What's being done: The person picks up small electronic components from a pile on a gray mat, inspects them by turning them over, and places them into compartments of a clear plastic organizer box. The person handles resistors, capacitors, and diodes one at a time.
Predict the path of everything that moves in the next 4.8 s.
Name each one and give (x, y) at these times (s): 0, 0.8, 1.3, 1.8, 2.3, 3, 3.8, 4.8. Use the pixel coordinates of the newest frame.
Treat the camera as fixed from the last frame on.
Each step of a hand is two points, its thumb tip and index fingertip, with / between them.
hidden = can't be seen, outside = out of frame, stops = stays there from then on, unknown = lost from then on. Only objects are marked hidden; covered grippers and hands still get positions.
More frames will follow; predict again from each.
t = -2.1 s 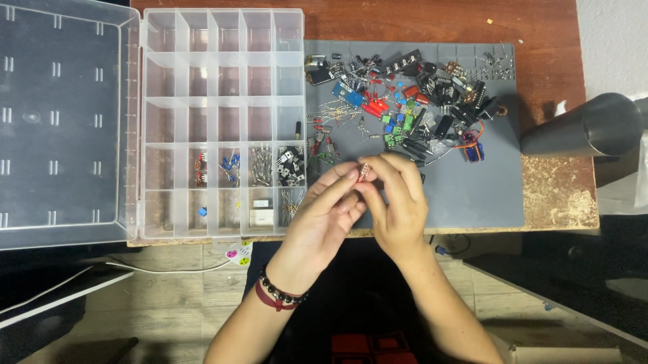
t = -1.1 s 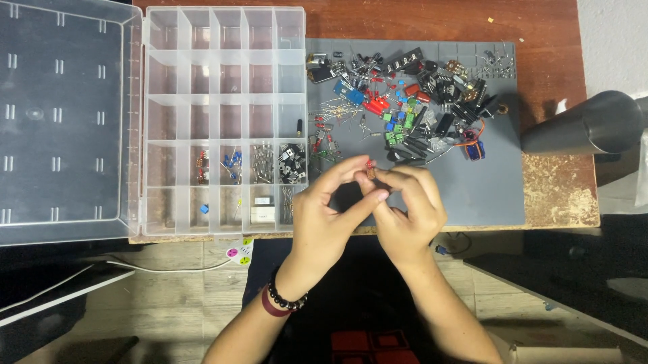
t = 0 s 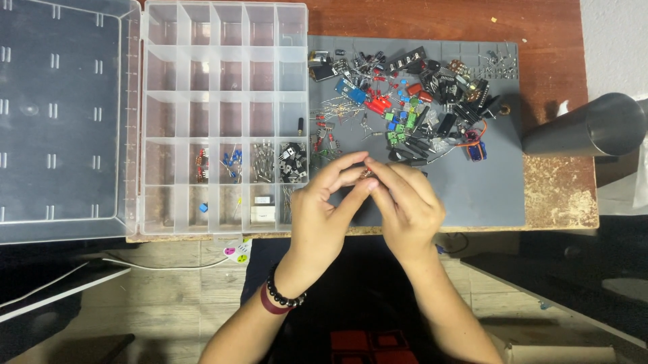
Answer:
small red DIP switch with metal pins: (367, 174) (366, 168) (368, 176) (368, 186) (367, 180) (361, 175) (349, 179) (193, 160)
left hand: (372, 183)/(367, 154) (370, 181)/(361, 155) (365, 175)/(378, 171) (365, 183)/(381, 179) (363, 178)/(377, 173) (361, 175)/(378, 169) (358, 187)/(360, 174) (198, 170)/(184, 162)
right hand: (367, 173)/(370, 161) (362, 176)/(371, 159) (362, 180)/(368, 159) (360, 189)/(364, 171) (357, 185)/(362, 165) (353, 178)/(362, 161) (347, 178)/(351, 165) (404, 155)/(404, 151)

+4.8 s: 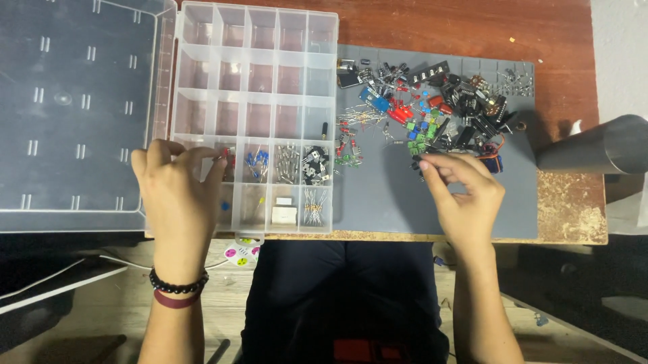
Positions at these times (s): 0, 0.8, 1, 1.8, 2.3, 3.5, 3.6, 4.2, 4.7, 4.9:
small red DIP switch with metal pins: (223, 155) (237, 154) stops
red insulated alligator clip: (400, 113) (410, 113) (408, 118) (404, 158) (408, 170) (400, 172) stops
left hand: (222, 166)/(211, 157) (314, 182)/(312, 180) (352, 195)/(350, 190) (394, 177)/(393, 154) (398, 179)/(401, 166) (382, 171)/(388, 171) (384, 172)/(390, 172) (382, 169)/(386, 168) stops
right hand: (424, 162)/(425, 157) (404, 120)/(405, 104) (403, 123)/(399, 116) (415, 155)/(408, 155) (416, 167)/(408, 175) (393, 180)/(400, 171) (395, 178)/(401, 169) (398, 174)/(397, 175) (385, 177)/(395, 163) (391, 174)/(396, 169)

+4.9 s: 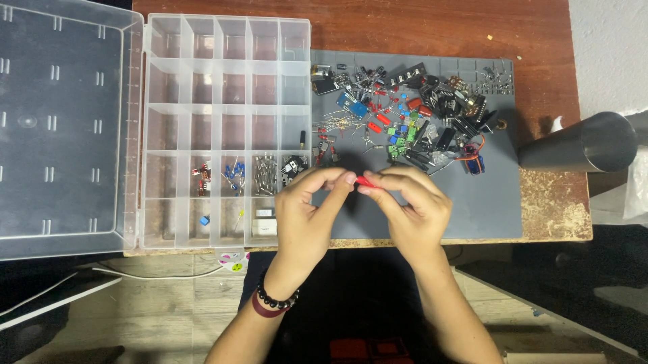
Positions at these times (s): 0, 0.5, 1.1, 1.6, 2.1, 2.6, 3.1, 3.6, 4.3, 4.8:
left hand: (351, 176)/(353, 179) (346, 172)/(347, 176) (356, 184)/(356, 173) (359, 187)/(360, 174) (364, 192)/(366, 178) (356, 182)/(350, 175) (357, 188)/(361, 173) (357, 188)/(363, 175) (356, 183)/(356, 176) (354, 188)/(361, 181)
right hand: (362, 184)/(367, 179) (353, 185)/(360, 174) (360, 181)/(364, 177) (360, 182)/(364, 180) (357, 189)/(359, 183) (354, 196)/(365, 171) (364, 185)/(363, 176) (360, 194)/(366, 180) stops

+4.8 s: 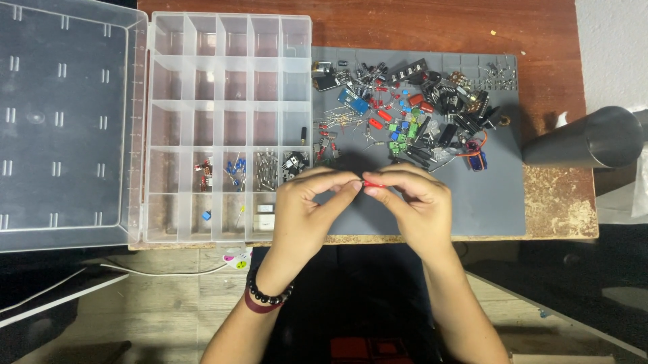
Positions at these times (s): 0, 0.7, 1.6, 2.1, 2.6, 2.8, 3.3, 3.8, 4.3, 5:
red insulated alligator clip: (371, 184) (368, 182) (363, 184) (365, 184) (363, 185) (363, 184) (322, 175) (155, 182) (163, 178) (174, 171)
left hand: (356, 185)/(362, 178) (356, 182)/(359, 180) (347, 179)/(351, 180) (356, 184)/(357, 178) (359, 188)/(360, 177) (360, 188)/(361, 176) (313, 168)/(321, 163) (159, 163)/(163, 164) (165, 170)/(158, 195) (145, 154)/(162, 166)
right hand: (364, 188)/(366, 178) (365, 182)/(363, 176) (357, 185)/(359, 177) (363, 181)/(364, 177) (363, 183)/(366, 181) (362, 182)/(366, 180) (370, 189)/(362, 180) (390, 185)/(386, 185) (388, 185)/(383, 186) (394, 187)/(390, 187)

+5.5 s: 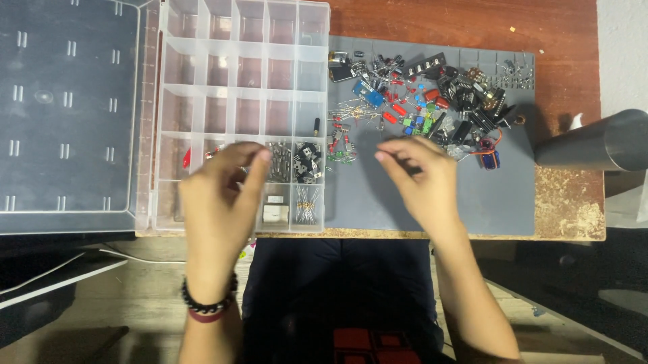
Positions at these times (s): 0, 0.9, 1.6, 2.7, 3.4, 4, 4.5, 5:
small red DIP switch with metal pins: hidden (383, 157) (380, 164) (386, 176) (390, 173) (390, 169) (386, 172) (385, 173)
left hand: (265, 155)/(265, 152) (378, 182)/(383, 149) (371, 168)/(381, 164) (382, 177)/(393, 173) (388, 176)/(396, 166) (385, 178)/(387, 167) (390, 181)/(390, 171) (389, 187)/(386, 171)
right hand: (380, 155)/(379, 150) (381, 160)/(386, 147) (374, 173)/(382, 151) (382, 178)/(387, 159) (383, 174)/(390, 154) (380, 175)/(391, 156) (378, 176)/(387, 162) (378, 178)/(384, 162)

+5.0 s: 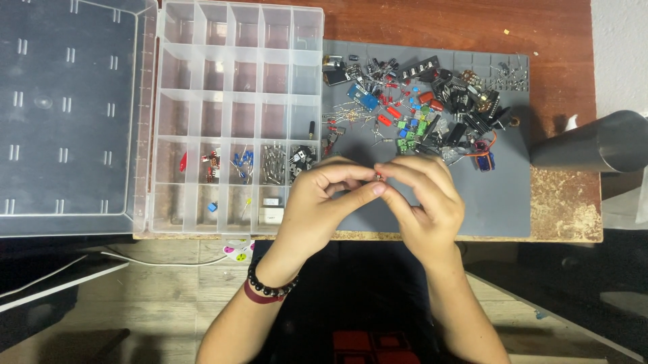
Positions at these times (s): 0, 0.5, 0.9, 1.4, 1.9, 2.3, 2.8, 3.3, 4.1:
small red DIP switch with metal pins: (380, 177) (375, 172) (379, 176) (385, 180) (387, 190) (385, 188) (385, 188) (383, 182) (385, 180)
left hand: (384, 190)/(380, 175) (379, 183)/(375, 167) (376, 173)/(381, 164) (377, 178)/(385, 174) (382, 182)/(396, 177) (379, 181)/(394, 179) (378, 181)/(393, 178) (369, 173)/(386, 168) (382, 179)/(382, 165)
right hand: (373, 182)/(378, 166) (378, 178)/(393, 147) (382, 181)/(379, 168) (370, 192)/(387, 164) (373, 200)/(383, 173) (374, 195)/(386, 172) (374, 195)/(386, 173) (378, 187)/(382, 164) (371, 190)/(385, 165)

